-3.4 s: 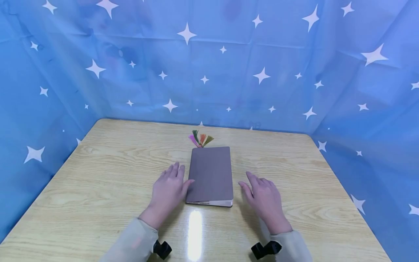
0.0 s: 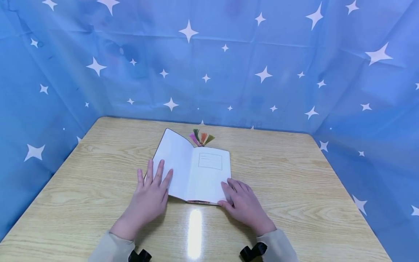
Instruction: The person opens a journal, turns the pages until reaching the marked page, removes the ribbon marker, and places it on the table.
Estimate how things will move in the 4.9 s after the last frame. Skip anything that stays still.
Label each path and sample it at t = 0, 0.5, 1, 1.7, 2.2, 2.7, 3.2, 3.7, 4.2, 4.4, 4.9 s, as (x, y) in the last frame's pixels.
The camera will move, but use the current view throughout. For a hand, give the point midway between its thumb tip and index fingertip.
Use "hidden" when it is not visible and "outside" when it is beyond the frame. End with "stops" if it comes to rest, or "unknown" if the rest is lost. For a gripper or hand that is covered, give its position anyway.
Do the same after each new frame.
left hand: (175, 180) (178, 182) (182, 185) (184, 188) (185, 187) (187, 186) (188, 187) (190, 184) (186, 182) stops
right hand: (225, 193) (226, 192) (225, 190) (223, 190) (222, 188) (220, 183) (218, 175) (218, 175) (218, 176) (218, 177) (219, 182)

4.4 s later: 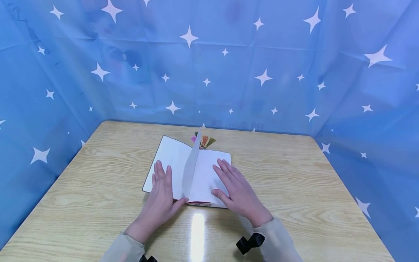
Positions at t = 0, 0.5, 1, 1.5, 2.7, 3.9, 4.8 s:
left hand: (184, 184) (185, 186) (184, 184) (180, 187) (176, 192) (180, 190) (180, 187)
right hand: (218, 178) (219, 183) (222, 191) (223, 194) (224, 196) (215, 189) (213, 185)

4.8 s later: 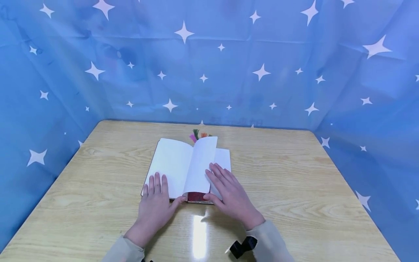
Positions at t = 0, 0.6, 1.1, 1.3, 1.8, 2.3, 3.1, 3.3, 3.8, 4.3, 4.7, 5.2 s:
red ribbon bookmark with pink tassel: (198, 196) (198, 196) (198, 196) (198, 196) (198, 196) (198, 196) (198, 196) (199, 174) (199, 174) (200, 172) (206, 172) (220, 173)
left hand: (178, 186) (178, 184) (169, 182) (164, 180) (171, 180) (174, 185) (174, 187) unknown
right hand: (211, 183) (211, 184) (210, 183) (210, 182) (213, 181) (216, 177) (217, 164) (218, 164) (213, 169) (214, 167) (219, 165) (232, 166)

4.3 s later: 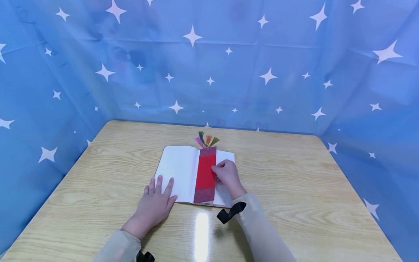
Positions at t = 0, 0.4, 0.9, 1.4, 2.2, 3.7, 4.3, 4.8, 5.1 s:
red ribbon bookmark with pink tassel: (206, 174) (211, 174) (225, 175) (242, 178) (253, 183) stops
right hand: (219, 169) (224, 168) (237, 169) (255, 173) (266, 177) (233, 192) stops

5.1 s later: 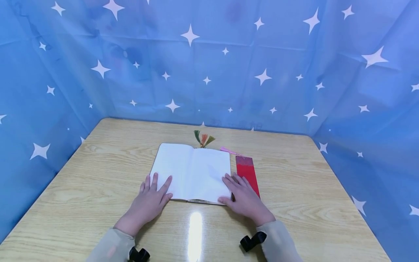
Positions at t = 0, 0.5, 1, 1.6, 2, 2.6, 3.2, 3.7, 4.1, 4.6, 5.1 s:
left hand: (176, 186) (182, 188) (186, 187) (186, 185) (188, 182) (182, 176) (183, 180) (182, 183) (181, 186) stops
right hand: (226, 189) (222, 186) (217, 185) (217, 182) (219, 179) (223, 181) (225, 184) (226, 185) unknown

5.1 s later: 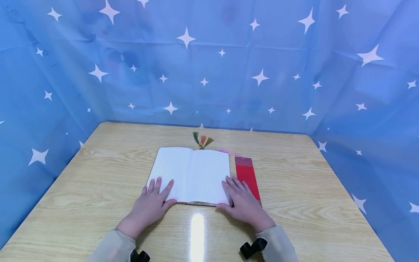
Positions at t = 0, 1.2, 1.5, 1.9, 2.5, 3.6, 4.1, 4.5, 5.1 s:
right hand: (224, 194) (222, 194) (222, 193) (220, 191) (218, 187) (219, 183) (222, 185) stops

